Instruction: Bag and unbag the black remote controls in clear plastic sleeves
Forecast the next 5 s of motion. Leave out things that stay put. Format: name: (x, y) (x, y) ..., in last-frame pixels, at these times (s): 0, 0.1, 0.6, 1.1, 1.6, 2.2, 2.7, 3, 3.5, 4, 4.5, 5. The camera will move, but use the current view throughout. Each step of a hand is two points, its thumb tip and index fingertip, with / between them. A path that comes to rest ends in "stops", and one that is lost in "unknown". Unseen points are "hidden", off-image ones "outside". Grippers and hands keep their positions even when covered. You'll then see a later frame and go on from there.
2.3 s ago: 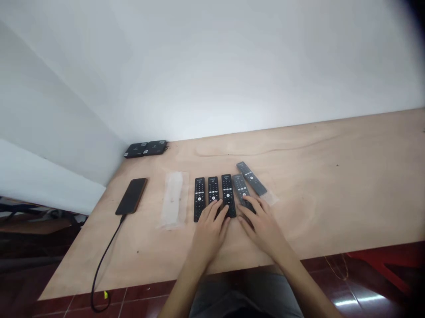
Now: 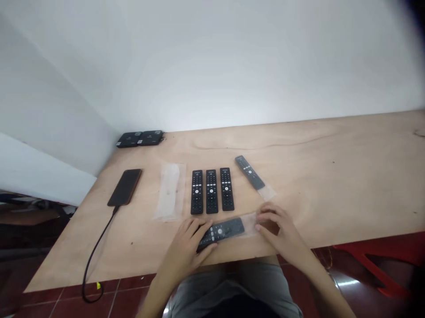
black remote control: (221, 232) (221, 231) (222, 232) (223, 231) (222, 230) (223, 232) (222, 231) (228, 232) (276, 220) (261, 207) (242, 189) (240, 186)
clear plastic sleeve: (232, 229) (232, 228) (232, 228) (234, 228) (232, 227) (230, 230) (228, 230) (228, 232) (231, 227) (223, 235) (224, 253) (199, 262)
left hand: (213, 241)/(215, 223) (213, 241)/(215, 224) (213, 241)/(215, 224) (210, 239)/(213, 223) (207, 236)/(210, 221) (206, 239)/(210, 224) (207, 239)/(211, 223) (212, 242)/(213, 225) (208, 240)/(211, 236) (196, 247)/(205, 228) (217, 263)/(226, 253) (181, 255)/(194, 254)
right hand: (258, 224)/(258, 221) (257, 222)/(257, 219) (257, 220)/(258, 221) (263, 213)/(258, 224) (256, 218)/(251, 225) (242, 228)/(241, 225) (239, 225)/(237, 228) (249, 224)/(248, 226) (297, 215)/(293, 210) (275, 217)/(277, 213) (252, 202)/(248, 193) (249, 199)/(246, 192)

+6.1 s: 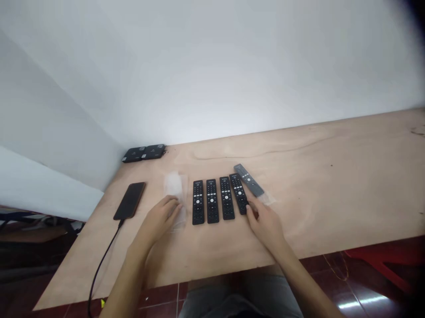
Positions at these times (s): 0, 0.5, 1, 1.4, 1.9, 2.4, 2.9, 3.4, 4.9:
black remote control: (249, 180) (249, 180) (262, 196) (289, 217) (249, 247) (225, 245) (223, 244) (225, 244) (242, 240)
clear plastic sleeve: (254, 185) (253, 185) (265, 200) (293, 220) (253, 247) (235, 241) (233, 240) (233, 242) (236, 242)
left hand: (181, 205)/(182, 207) (216, 232)/(221, 226) (219, 236)/(224, 237) (220, 242)/(225, 243) (235, 257)/(240, 239) (219, 256)/(221, 238) (215, 254)/(217, 235) (216, 255)/(219, 237) (217, 255)/(220, 240)
right hand: (250, 207)/(246, 198) (258, 202)/(254, 192) (266, 209)/(271, 207) (301, 228)/(300, 228) (259, 246)/(256, 240) (265, 220)/(266, 228) (259, 227)/(256, 224) (259, 229)/(256, 242) (264, 231)/(267, 231)

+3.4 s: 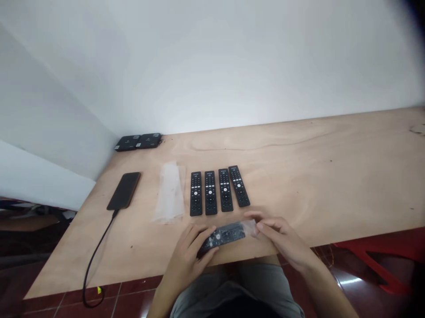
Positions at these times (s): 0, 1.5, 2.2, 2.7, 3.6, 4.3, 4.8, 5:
black remote control: (222, 236) (240, 232) (283, 196) (251, 182) stops
clear plastic sleeve: (230, 233) (234, 234) (233, 230) (227, 264) (168, 193) stops
left hand: (213, 245)/(216, 229) (214, 246)/(217, 231) (213, 245)/(216, 241) (201, 251)/(214, 249) (164, 187)/(174, 184) (176, 198)/(175, 180) (182, 200)/(179, 182) (200, 212)/(205, 194)
right hand: (257, 221)/(253, 233) (262, 223)/(264, 223) (296, 208)/(296, 204) (260, 195)/(257, 190) (259, 195)/(255, 189) (259, 195)/(256, 190) (259, 195)/(256, 189) (256, 197)/(254, 183)

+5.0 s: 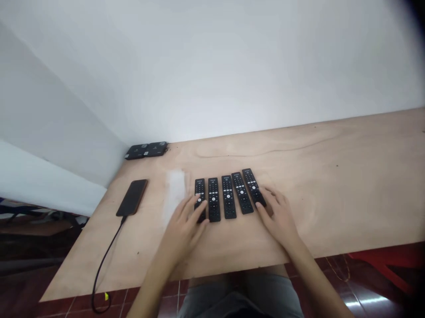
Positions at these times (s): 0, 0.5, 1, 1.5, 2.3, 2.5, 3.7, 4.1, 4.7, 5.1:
black remote control: (200, 200) (200, 200) (200, 200) (199, 199) (204, 221) (209, 238) (234, 242) (233, 237) stops
left hand: (204, 219)/(209, 201) (223, 233)/(224, 209) (224, 232)/(223, 208) (206, 223)/(209, 225) (210, 249)/(215, 239) (220, 268)/(225, 255) (219, 248)/(220, 238) (217, 237)/(220, 230) (218, 243)/(218, 231) (219, 243)/(219, 229)
right hand: (259, 203)/(258, 189) (252, 221)/(245, 206) (252, 222)/(245, 206) (255, 217)/(256, 217) (255, 216)/(269, 233) (251, 227)/(266, 242) (261, 244)/(250, 230) (255, 244)/(248, 225) stops

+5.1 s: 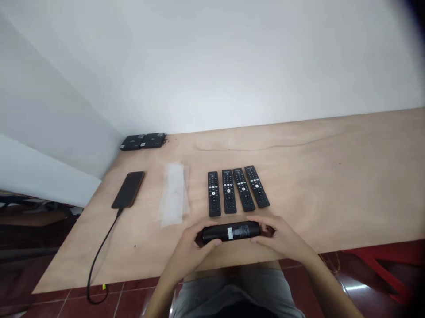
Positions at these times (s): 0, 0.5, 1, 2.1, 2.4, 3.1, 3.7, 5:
left hand: (218, 238)/(218, 224) (218, 225)/(219, 221) (225, 234)/(227, 229) (224, 234)/(223, 228) (220, 245)/(223, 229) (206, 247)/(203, 230) (204, 245)/(203, 228) (220, 246)/(228, 228)
right hand: (252, 238)/(246, 219) (245, 236)/(241, 218) (246, 248)/(241, 225) (246, 246)/(242, 225) (246, 246)/(241, 225) (247, 243)/(243, 221) (248, 243)/(244, 220) (243, 248)/(238, 227)

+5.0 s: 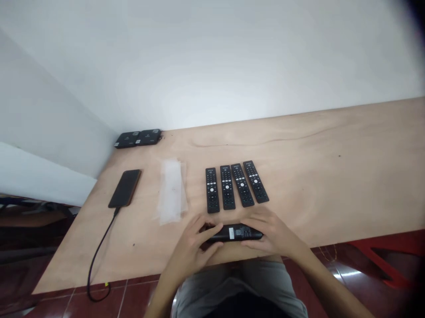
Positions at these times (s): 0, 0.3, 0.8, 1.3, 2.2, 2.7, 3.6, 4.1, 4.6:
black remote control: (232, 233) (232, 231) (217, 231) (213, 230) (197, 196) (199, 189) stops
black remote control: (212, 190) (212, 190) (212, 190) (212, 190) (212, 190) (212, 190) (222, 210) (226, 230) (229, 230)
left hand: (219, 242)/(226, 225) (210, 234)/(211, 221) (206, 236)/(204, 219) (223, 252)/(219, 225) (202, 217)/(205, 195) (203, 209)/(206, 187) (226, 236)/(233, 221) (238, 267)/(239, 258) (213, 243)/(230, 232)
right hand: (242, 244)/(237, 223) (244, 236)/(243, 232) (229, 236)/(223, 222) (227, 229)/(222, 226) (242, 216)/(225, 204) (241, 210)/(230, 198) (241, 212)/(230, 199) (249, 262)/(239, 264) (242, 264)/(238, 260)

